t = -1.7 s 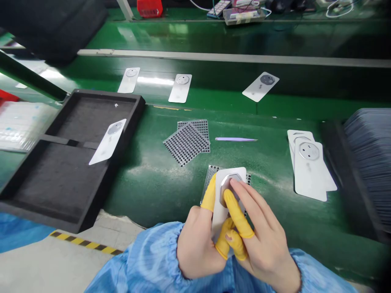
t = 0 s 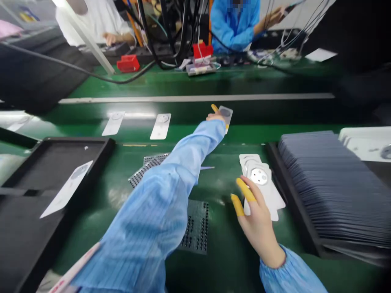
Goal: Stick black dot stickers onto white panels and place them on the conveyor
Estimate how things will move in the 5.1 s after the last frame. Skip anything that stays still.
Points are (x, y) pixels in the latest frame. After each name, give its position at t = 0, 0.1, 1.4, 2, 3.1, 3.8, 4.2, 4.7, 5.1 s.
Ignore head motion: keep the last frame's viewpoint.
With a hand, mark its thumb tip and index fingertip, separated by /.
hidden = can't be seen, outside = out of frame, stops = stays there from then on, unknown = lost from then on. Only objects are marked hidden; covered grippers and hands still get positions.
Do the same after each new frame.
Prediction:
white phone back panel: (224, 120) (221, 120) (175, 223) (149, 230) (167, 240) (150, 247) (155, 240) (167, 256) (155, 245)
clear sheet of black dot stickers: (192, 226) (192, 226) (186, 234) (165, 244) (172, 222) (177, 237) (183, 243) (181, 214) (178, 227)
left hand: (229, 119)/(225, 115) (224, 120)/(220, 117) (171, 237)/(176, 231) (139, 240)/(139, 216) (162, 271)/(155, 239) (140, 232)/(143, 224) (154, 221)/(163, 212) (175, 235)/(182, 228) (156, 232)/(163, 216)
right hand: (237, 201)/(238, 182) (217, 212)/(215, 194) (176, 238)/(164, 231) (173, 226)/(165, 225) (158, 270)/(154, 239) (180, 236)/(183, 210) (191, 228)/(192, 213) (183, 237)/(173, 234) (181, 227)/(175, 224)

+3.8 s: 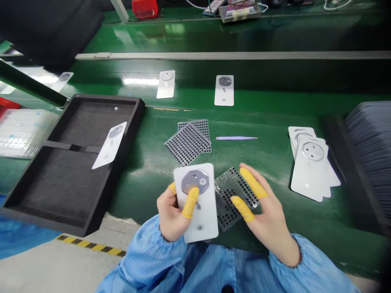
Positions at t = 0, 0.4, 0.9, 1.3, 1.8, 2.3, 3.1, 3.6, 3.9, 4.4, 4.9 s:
white phone back panel: (197, 203) (198, 199) (211, 213) (197, 203) (224, 208) (229, 217) (230, 210) (236, 217) (233, 217) (290, 186) (313, 174)
white phone back panel: (224, 90) (224, 90) (224, 90) (224, 90) (224, 90) (224, 90) (224, 90) (224, 90) (224, 90) (224, 90) (216, 131)
clear sheet of black dot stickers: (233, 198) (235, 204) (231, 178) (226, 189) (228, 164) stops
left hand: (197, 189)/(193, 183) (205, 181)/(206, 175) (227, 196)/(228, 191) (204, 191)/(204, 179) (227, 212)/(228, 190) (229, 221)/(237, 200) (230, 217)/(232, 185) (233, 212)/(228, 188) (239, 198)/(237, 201) (271, 151)/(266, 133) unknown
right hand: (232, 197)/(238, 173) (244, 191)/(240, 179) (234, 199)/(224, 195) (229, 190)/(223, 187) (233, 198)/(233, 189) (241, 215)/(231, 205) (238, 224)/(236, 200) (248, 210)/(256, 184) (242, 206)/(248, 181) (305, 175)/(307, 159) (316, 167)/(347, 148)

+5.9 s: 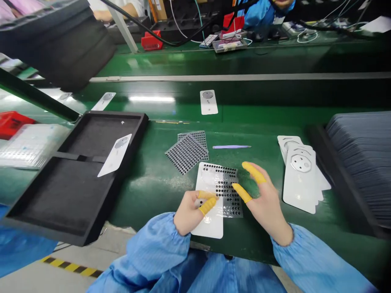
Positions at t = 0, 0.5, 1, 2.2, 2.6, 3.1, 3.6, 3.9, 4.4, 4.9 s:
white phone back panel: (209, 200) (208, 204) (175, 194) (225, 202) (228, 208) (225, 204) (227, 209) (227, 206) (231, 208) (230, 209)
clear sheet of black dot stickers: (221, 191) (213, 185) (213, 196) (206, 190) stops
left hand: (224, 203)/(220, 202) (218, 205)/(220, 200) (175, 197)/(171, 181) (231, 218)/(230, 193) (232, 221)/(227, 196) (230, 220)/(230, 193) (236, 227)/(228, 199) (233, 224)/(231, 196) (233, 226)/(232, 193) (236, 229)/(232, 196)
right hand: (236, 185)/(241, 169) (227, 207)/(215, 201) (225, 200)/(218, 193) (238, 219)/(229, 195) (243, 226)/(238, 200) (236, 225)/(231, 195) (241, 229)/(237, 198) (237, 225)/(242, 193) (249, 224)/(248, 192) (243, 227)/(234, 196)

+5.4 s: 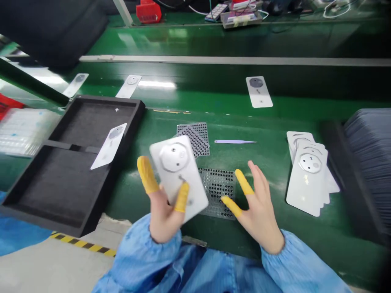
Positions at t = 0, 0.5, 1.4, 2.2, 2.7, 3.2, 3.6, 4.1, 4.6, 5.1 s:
white phone back panel: (180, 179) (206, 199) (205, 203) (220, 204) (221, 202) (222, 198) (222, 211) (283, 189) (305, 183) (310, 179)
white phone back panel: (259, 91) (259, 91) (259, 91) (259, 91) (259, 91) (259, 91) (259, 91) (259, 91) (315, 91) (265, 129)
clear sheet of black dot stickers: (218, 194) (223, 195) (218, 190) (200, 185) stops
left hand: (188, 188)/(161, 160) (218, 201)/(216, 193) (211, 199)/(213, 194) unknown
right hand: (232, 196)/(236, 176) (236, 187)/(236, 172) (223, 192)/(220, 192) (232, 221)/(217, 210) (224, 229)/(217, 208) (216, 227)/(209, 205) (231, 200)/(239, 169) (303, 174)/(309, 159) (320, 176)/(336, 156) (278, 195)/(283, 175)

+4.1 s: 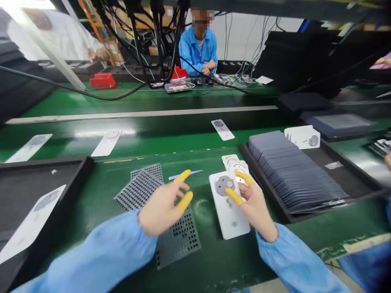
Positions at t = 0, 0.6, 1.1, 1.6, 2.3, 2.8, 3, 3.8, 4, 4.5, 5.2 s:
white phone back panel: (229, 204) (241, 194) (244, 189) stops
white phone back panel: (222, 129) (225, 131) (195, 168) (116, 265) (168, 271) (128, 256) (137, 254) (163, 249) (164, 245) (159, 252) (164, 263)
clear sheet of black dot stickers: (177, 238) (177, 238) (177, 238) (180, 227) (167, 233) (158, 238) (165, 224) (165, 224) (165, 224) (165, 224) (175, 227)
left hand: (189, 194)/(191, 180) (224, 124)/(220, 117) unknown
right hand: (227, 189)/(231, 175) (241, 186)/(241, 170) (218, 212)/(214, 195) (200, 237)/(188, 228) (174, 246)/(163, 245) (169, 236)/(163, 235) (167, 239)/(160, 235) (160, 276)/(148, 252) (158, 282)/(144, 256) (159, 268)/(153, 233) (180, 219)/(173, 210)

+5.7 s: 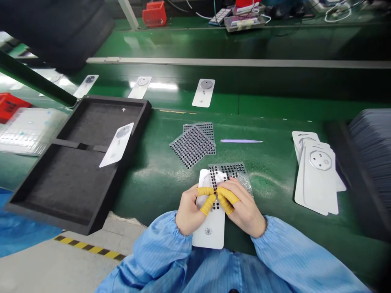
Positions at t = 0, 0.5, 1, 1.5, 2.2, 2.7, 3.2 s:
white phone back panel: (210, 209) (210, 205) (202, 203) (211, 205) (220, 203) (224, 203) (222, 207)
clear sheet of black dot stickers: (230, 184) (230, 182) (223, 184) (215, 178) stops
left hand: (217, 196)/(218, 195) (213, 194)/(216, 192) (206, 190)/(207, 189) (208, 214)/(207, 194) (220, 218)/(222, 185) (223, 219)/(227, 190) (228, 217)/(230, 206)
right hand: (222, 199)/(217, 192) (220, 198)/(216, 188) (224, 189)/(218, 184) (228, 201)/(226, 192) (223, 224)/(221, 194) (232, 222)/(229, 196) (226, 218)/(221, 192)

